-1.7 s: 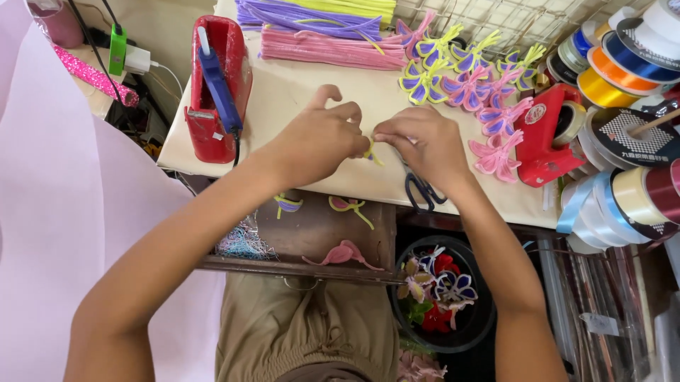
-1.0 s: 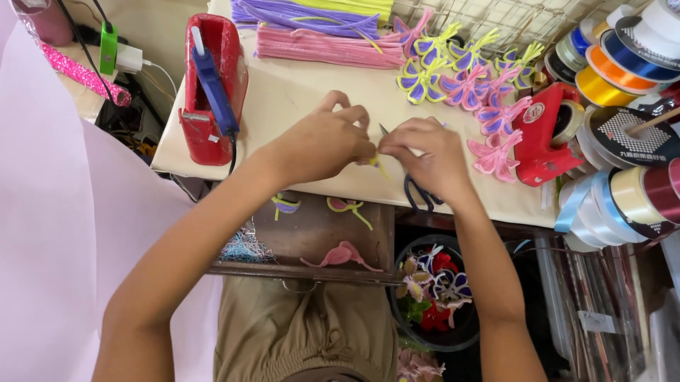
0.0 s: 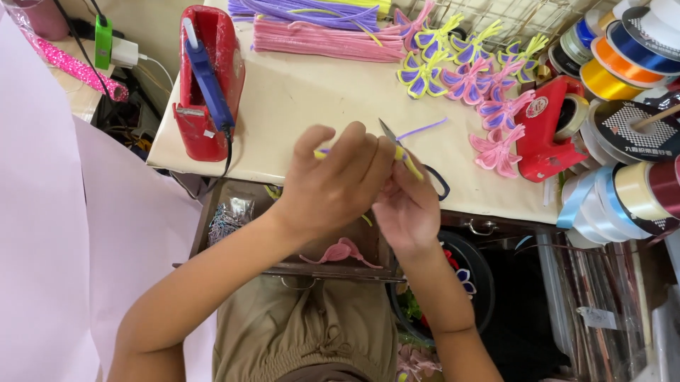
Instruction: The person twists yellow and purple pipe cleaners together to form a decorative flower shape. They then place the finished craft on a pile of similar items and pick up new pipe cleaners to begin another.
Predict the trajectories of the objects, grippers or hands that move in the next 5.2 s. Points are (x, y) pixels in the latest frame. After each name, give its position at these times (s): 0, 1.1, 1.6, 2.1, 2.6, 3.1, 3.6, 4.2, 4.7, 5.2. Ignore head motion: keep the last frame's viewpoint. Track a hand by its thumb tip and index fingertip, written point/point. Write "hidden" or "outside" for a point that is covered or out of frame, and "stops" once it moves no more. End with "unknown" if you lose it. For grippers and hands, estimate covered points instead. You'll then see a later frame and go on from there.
yellow and purple pipe cleaner petal: (395, 153) (398, 167) (366, 155) (359, 120) (378, 143) (377, 164) (360, 173) (341, 156) (352, 173) (362, 181)
left hand: (380, 151)/(379, 152) (349, 160)/(360, 184) (342, 154)/(356, 156) (374, 140)/(337, 94) (365, 164)/(357, 189) (363, 174)/(368, 195) (353, 189)/(359, 215) (346, 169)/(352, 190) (341, 178)/(350, 157) (355, 187)/(365, 164)
right hand: (396, 163)/(394, 167) (403, 166)/(408, 158) (370, 153)/(370, 152) (370, 152)/(365, 156) (386, 175)/(376, 190) (377, 154)/(364, 144) (358, 161)/(347, 154) (353, 155)/(353, 176) (351, 171)/(363, 192) (366, 181)/(373, 204)

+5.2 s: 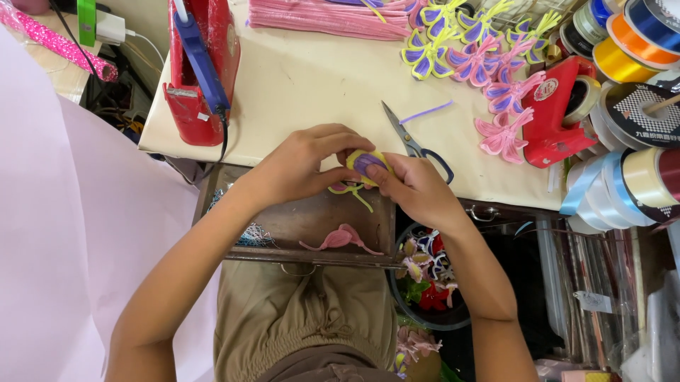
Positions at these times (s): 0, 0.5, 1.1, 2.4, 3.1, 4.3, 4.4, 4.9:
yellow and purple pipe cleaner petal: (367, 166) (368, 162) (375, 163) (396, 168) (366, 167) (358, 150) (356, 143) (370, 160)
left hand: (360, 171)/(370, 147) (368, 178)/(377, 149) (365, 167)/(370, 152) (372, 153)/(377, 134) (378, 186)/(401, 164) (372, 153)/(384, 149) (369, 145)/(378, 140) (379, 167)/(399, 155)
right hand: (370, 166)/(378, 190) (380, 169)/(384, 199) (393, 169)/(397, 205) (410, 183)/(396, 214) (374, 181)/(364, 214) (367, 180)/(351, 202) (365, 185)/(351, 205) (374, 176)/(368, 192)

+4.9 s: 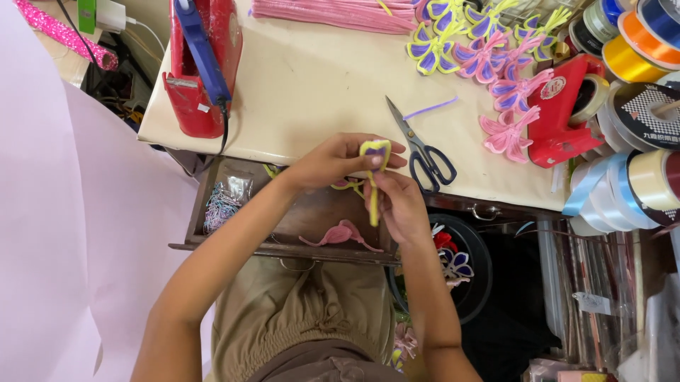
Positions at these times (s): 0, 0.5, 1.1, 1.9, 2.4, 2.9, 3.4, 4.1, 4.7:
yellow and purple pipe cleaner petal: (374, 156) (380, 180) (373, 168) (409, 189) (389, 174) (368, 165) (325, 192) (297, 174) (296, 160)
left hand: (383, 163)/(404, 151) (380, 192)/(390, 178) (379, 180)/(399, 146) (379, 190)/(392, 192) (378, 185)/(394, 158) (377, 160)/(390, 151) (310, 211)/(319, 185) (374, 279)/(389, 274) (402, 294)/(425, 288)
right hand: (377, 172)/(370, 188) (377, 197)/(374, 221) (378, 182)/(371, 209) (404, 205)/(399, 234) (386, 186)/(376, 211) (367, 178)/(362, 206) (346, 200)/(344, 207) (305, 182)/(304, 173) (346, 80)/(334, 91)

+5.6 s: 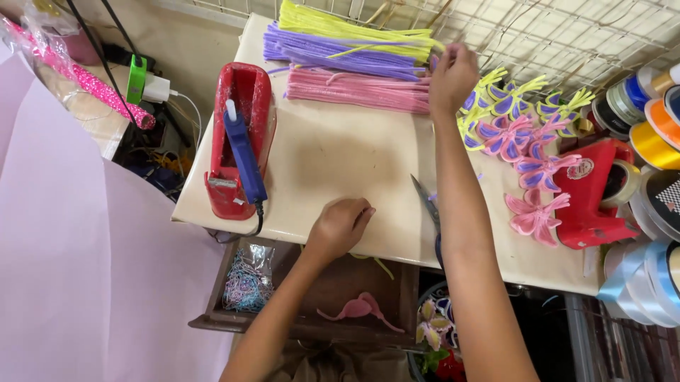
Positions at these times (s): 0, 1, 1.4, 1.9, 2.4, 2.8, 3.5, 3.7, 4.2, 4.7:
yellow pipe cleaner: (388, 45) (431, 30) (369, 95) (382, 129) (370, 133) (367, 120) (368, 133) (367, 143) (358, 152) (357, 152)
right hand: (448, 49)/(444, 49) (456, 58)/(450, 52) (420, 121)/(415, 118) (404, 140)/(400, 123) (378, 138)/(379, 138) (380, 130)/(378, 127) (379, 138)/(380, 137) (377, 148)/(379, 146) (368, 153)/(368, 152) (366, 154)/(369, 152)

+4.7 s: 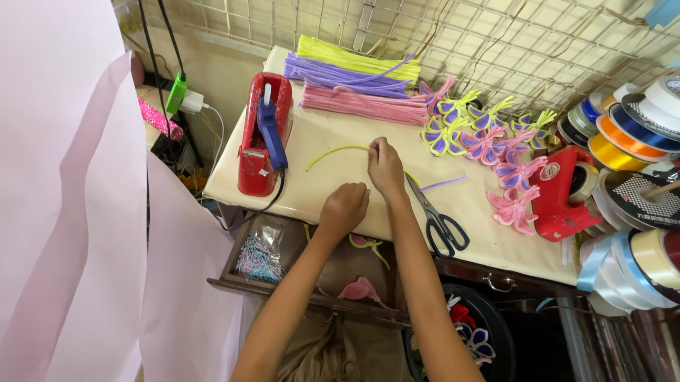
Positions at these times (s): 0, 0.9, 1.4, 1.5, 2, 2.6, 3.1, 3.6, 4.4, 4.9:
yellow pipe cleaner: (363, 147) (357, 149) (359, 148) (359, 149) (363, 118) (364, 85) (365, 74) (363, 73) (361, 76) (362, 82)
small bunch of purple pipe cleaners: hidden hidden hidden hidden hidden hidden (350, 58) (352, 63) (350, 60) (361, 73)
left hand: (367, 190)/(358, 204) (367, 190)/(359, 203) (367, 189)/(359, 202) (367, 189)/(359, 202) (369, 190)/(361, 200) (372, 190)/(367, 198) (372, 196)/(367, 195) (373, 196)/(367, 197) (371, 194)/(368, 192) (373, 199)/(367, 191)
right hand: (371, 150)/(373, 148) (364, 150)/(362, 147) (365, 150)/(363, 148) (365, 150)/(363, 148) (376, 124)/(372, 125) (374, 83)/(363, 74) (382, 72)/(367, 56) (382, 71)/(368, 63) (378, 68)/(372, 60) (381, 81)/(372, 70)

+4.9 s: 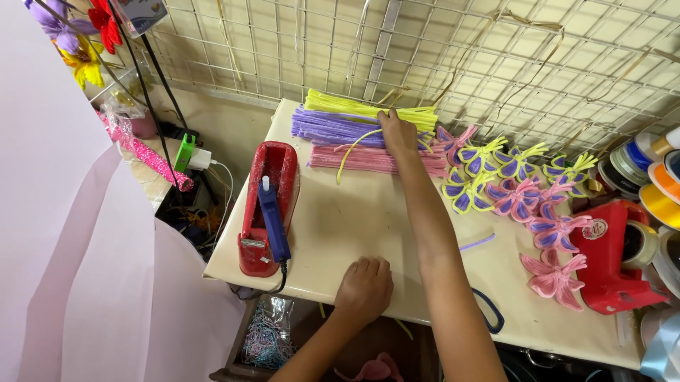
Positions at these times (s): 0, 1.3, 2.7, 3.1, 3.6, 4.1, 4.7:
yellow pipe cleaner: (374, 132) (390, 112) (546, 139) (549, 270) (513, 274) (492, 257) (481, 255)
small bunch of purple pipe cleaners: (372, 123) (390, 94) (490, 162) (580, 232) (517, 232) (495, 226) (489, 228)
curved yellow pipe cleaner: hidden hidden (414, 213) (414, 213) (414, 213) (394, 214) (379, 233)
long yellow pipe cleaner: hidden hidden (388, 162) (388, 162) (388, 162) (392, 163) (363, 182)
left hand: (388, 273)/(382, 263) (387, 270)/(382, 262) (376, 233)/(385, 211) (410, 206)/(417, 205) (416, 206)/(421, 178) (400, 193)/(400, 193) (401, 222)/(393, 210)
right hand: (394, 131)/(384, 120) (411, 103)/(405, 93) (493, 130)/(484, 139) (566, 211)/(554, 208) (553, 229)/(546, 225) (533, 227)/(532, 225) (533, 228)/(521, 226)

